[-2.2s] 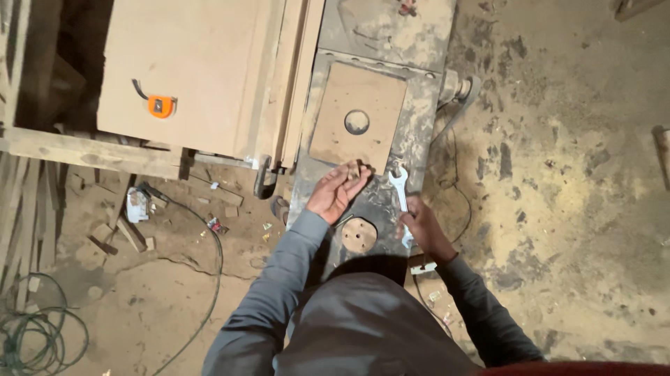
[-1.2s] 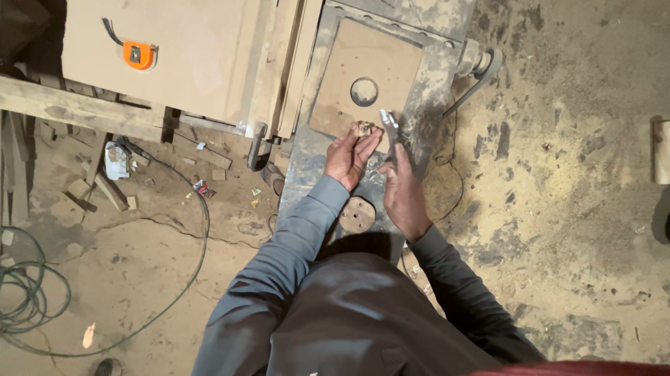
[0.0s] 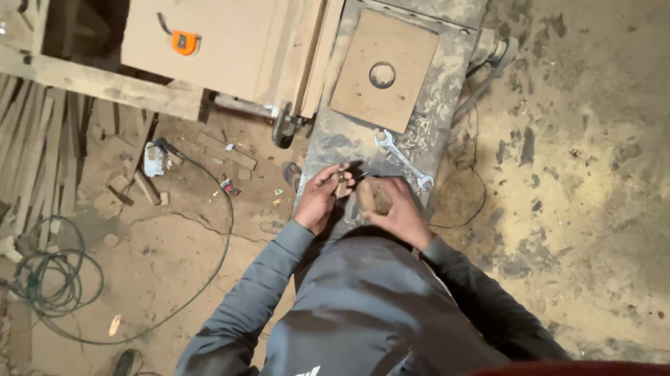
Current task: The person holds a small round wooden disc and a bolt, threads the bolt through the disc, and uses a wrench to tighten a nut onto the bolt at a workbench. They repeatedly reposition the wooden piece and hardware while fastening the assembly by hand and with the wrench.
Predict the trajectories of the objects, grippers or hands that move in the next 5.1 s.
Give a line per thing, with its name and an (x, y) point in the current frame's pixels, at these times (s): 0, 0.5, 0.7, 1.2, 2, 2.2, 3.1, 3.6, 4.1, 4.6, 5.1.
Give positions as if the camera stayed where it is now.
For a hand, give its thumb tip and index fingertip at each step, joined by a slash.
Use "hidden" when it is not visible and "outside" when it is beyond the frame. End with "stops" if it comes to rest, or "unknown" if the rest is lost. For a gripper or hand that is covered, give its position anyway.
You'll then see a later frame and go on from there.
round wooden disc with holes: (374, 196) (381, 221) (383, 222) (376, 218) (371, 211) stops
small wooden block with metal bit through it: (341, 187) (355, 225) (355, 228) (350, 223) (325, 208) (330, 210) (345, 216) (352, 225) (351, 230) (345, 234) (351, 235)
thin metal bolt: (361, 174) (361, 174) (361, 174) (361, 174) (362, 174) (362, 174) (362, 194) (364, 207) (363, 211) (359, 210) (367, 212)
left hand: (339, 171)/(350, 160) (354, 205)/(370, 204) (357, 213)/(373, 205) (357, 220)/(365, 204) (317, 197)/(333, 184) (321, 200)/(333, 188) (341, 201)/(351, 197) (350, 208)/(360, 206) (353, 214)/(362, 212) (352, 218)/(359, 218) (357, 220)/(364, 219)
right hand: (362, 217)/(369, 181) (380, 233)/(372, 210) (379, 234)/(369, 212) (376, 228)/(371, 213) (362, 180)/(351, 169) (362, 185)/(355, 171) (372, 199)/(365, 188) (373, 202)/(363, 199) (367, 203)/(364, 198) (366, 210)/(361, 201) (369, 226)/(356, 195)

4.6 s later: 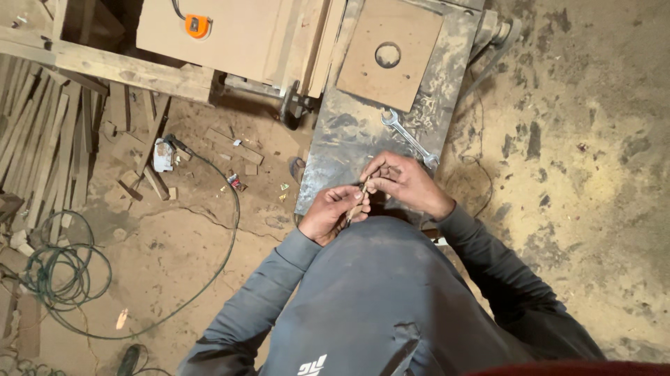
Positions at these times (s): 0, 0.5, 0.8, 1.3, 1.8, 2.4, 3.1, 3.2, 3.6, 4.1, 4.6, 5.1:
silver open-end wrench: (408, 137) (408, 137) (408, 137) (408, 137) (408, 137) (408, 137) (408, 137) (408, 137) (402, 132) (402, 137) (420, 106) (404, 88)
round wooden disc with holes: (377, 186) (376, 185) (377, 167) (370, 170) (364, 172) (363, 169) (382, 168) stops
small wooden block with metal bit through it: (352, 210) (358, 211) (366, 216) (371, 223) (370, 223) (369, 221) (350, 159) (347, 156) (352, 151) (350, 149) (382, 86) (384, 89)
thin metal bolt: (365, 185) (373, 188) (384, 192) (387, 193) (380, 193) (377, 190) (363, 160) stops
left hand: (358, 193)/(365, 194) (363, 196)/(370, 195) (371, 200)/(380, 202) (375, 202)/(384, 205) (369, 204)/(382, 201) (369, 199)/(382, 200) (362, 154)/(356, 144) (359, 150)/(349, 137) (356, 145)/(353, 135) (355, 142)/(354, 127) (387, 85)/(388, 70) (388, 86)/(385, 71)
right hand: (372, 183)/(367, 174) (375, 206)/(362, 175) (398, 193)/(380, 164) (396, 187)/(384, 177) (390, 188)/(382, 178) (386, 185)/(376, 175) (379, 187)/(378, 168) (388, 175)/(388, 158) (411, 153)/(403, 133) (409, 157)/(405, 130) (418, 126)/(421, 100) (405, 123)/(411, 88)

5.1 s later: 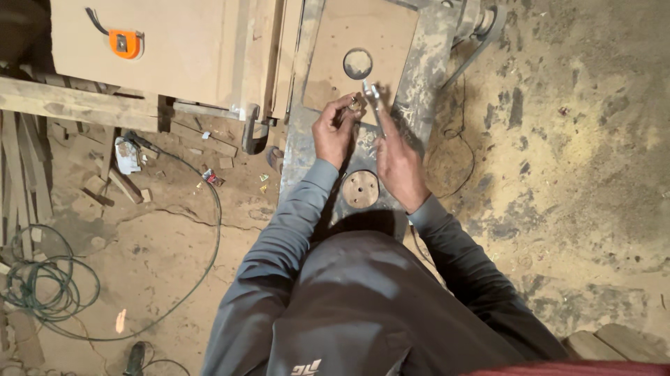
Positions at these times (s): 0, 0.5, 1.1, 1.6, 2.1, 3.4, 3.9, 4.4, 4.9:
silver open-end wrench: (378, 109) (370, 113) (371, 118) (376, 163) (371, 176) stops
round wooden disc with holes: (360, 189) (360, 189) (360, 189) (360, 189) hidden (355, 242) (364, 266) (369, 239) (369, 239)
small wooden block with metal bit through it: (356, 107) (356, 111) (357, 112) (318, 174) (316, 220) (337, 235) (338, 254) (330, 215) (344, 232)
thin metal bolt: (339, 181) (339, 181) (339, 181) (339, 181) hidden (377, 223) (386, 244) (370, 229) (354, 215)
left hand: (360, 103)/(356, 86) (363, 104)/(359, 86) (363, 105)/(360, 85) (326, 165)/(322, 158) (332, 212)/(329, 202) (338, 239)/(344, 214) (340, 257)/(350, 237) (328, 210)/(331, 201) (342, 222)/(348, 212)
right hand: (381, 145)/(385, 110) (377, 147)/(380, 112) (378, 148)/(381, 115) (385, 177)/(380, 162) (337, 191)/(330, 184) (365, 252)/(349, 221) (370, 277)/(357, 236) (366, 198)/(360, 174) (361, 199)/(348, 174)

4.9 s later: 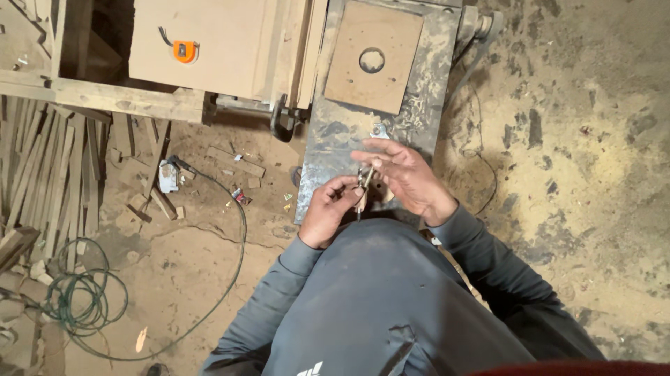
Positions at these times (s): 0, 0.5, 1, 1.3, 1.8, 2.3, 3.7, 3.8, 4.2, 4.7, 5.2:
round wooden disc with holes: (385, 190) (385, 190) (385, 190) (385, 190) (381, 184) (377, 180) (361, 175) (361, 175) (362, 174) (361, 173) (378, 176)
small wooden block with metal bit through it: (360, 202) (361, 209) (362, 209) (364, 211) (366, 210) (365, 215) (376, 218) (376, 217) (377, 215) (374, 216) (347, 182)
thin metal bolt: (368, 178) (363, 183) (382, 185) (372, 184) (369, 181) (368, 188) (381, 191) (381, 190) (381, 189) (379, 190) (349, 162)
left hand: (359, 191)/(364, 183) (360, 198)/(363, 197) (355, 192)/(367, 193) (359, 196)/(370, 195) (365, 198)/(375, 193) (364, 203)/(373, 202) (376, 204)/(388, 203) (375, 203)/(388, 203) (374, 202)/(387, 202) (374, 202)/(387, 202) (351, 161)/(357, 163)
right hand: (375, 160)/(363, 142) (366, 184)/(360, 159) (389, 180)/(379, 178) (374, 179)/(368, 163) (368, 180)/(367, 163) (378, 178)/(364, 160) (388, 189)/(386, 180) (388, 188)/(386, 178) (389, 188)/(389, 178) (384, 190)/(387, 178) (369, 198)/(367, 178)

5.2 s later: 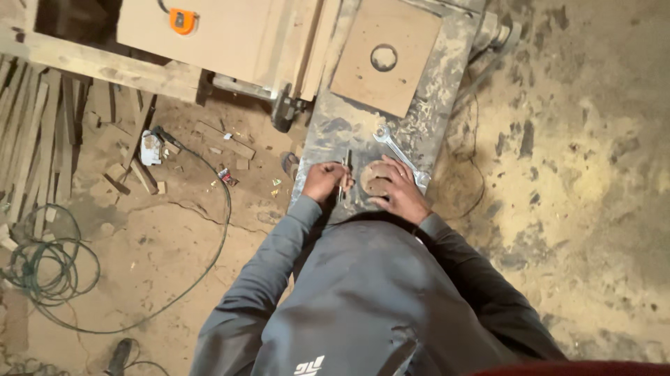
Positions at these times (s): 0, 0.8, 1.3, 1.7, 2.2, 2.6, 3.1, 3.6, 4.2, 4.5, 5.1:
silver open-end wrench: (400, 155) (397, 127) (408, 125) (427, 129) (427, 35) (427, 35) (414, 60) (445, 27) (419, 105) (409, 138) (409, 138)
small wooden block with metal bit through it: (344, 182) (342, 177) (352, 152) (375, 102) (388, 90) (387, 93) (388, 93) (390, 93) (352, 124) (341, 163) (339, 179)
left hand: (351, 160)/(357, 164) (354, 158)/(355, 165) (354, 151)/(359, 139) (375, 105)/(377, 88) (392, 90)/(392, 72) (393, 94)/(390, 79) (392, 96)/(390, 80) (393, 95)/(391, 81) (356, 120)/(357, 109) (339, 154)/(343, 146) (333, 169)/(343, 164)
right hand: (366, 200)/(366, 181) (399, 157)/(393, 139) (411, 169)/(410, 157) (409, 183)/(412, 161) (406, 134)/(413, 93) (408, 136)/(416, 99) (402, 146)/(407, 110) (409, 130)/(428, 94) (411, 166)/(406, 143) (364, 184)/(365, 174) (362, 159)/(358, 154)

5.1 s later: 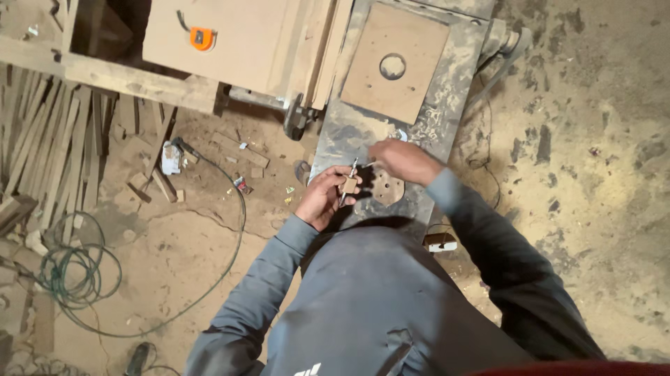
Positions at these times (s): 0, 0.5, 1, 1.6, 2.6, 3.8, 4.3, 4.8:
silver open-end wrench: (403, 137) (403, 137) (403, 137) (403, 137) (403, 137) (403, 137) (403, 137) (417, 138)
round wooden disc with holes: (386, 187) (386, 187) (386, 187) (387, 189) (380, 176) (379, 180) (390, 165) (389, 182)
small wooden block with metal bit through it: (349, 185) (360, 199) (365, 207) (370, 214) (376, 229) (379, 231) (350, 178) (355, 171)
thin metal bolt: (368, 164) (376, 180) (380, 182) (384, 188) (393, 199) (392, 201) (361, 171) hidden
left hand: (344, 175)/(352, 170) (361, 183)/(371, 187) (370, 194)/(378, 203) (375, 201)/(380, 211) (382, 212)/(388, 224) (388, 212)/(393, 227) (354, 178)/(350, 180) (357, 179)/(351, 175)
right hand: (372, 165)/(368, 160) (379, 179)/(379, 165) (378, 188)/(375, 168) (385, 210)/(374, 184) (405, 198)/(390, 182) (397, 195)/(392, 188) (383, 179)/(382, 169) (409, 183)/(405, 169)

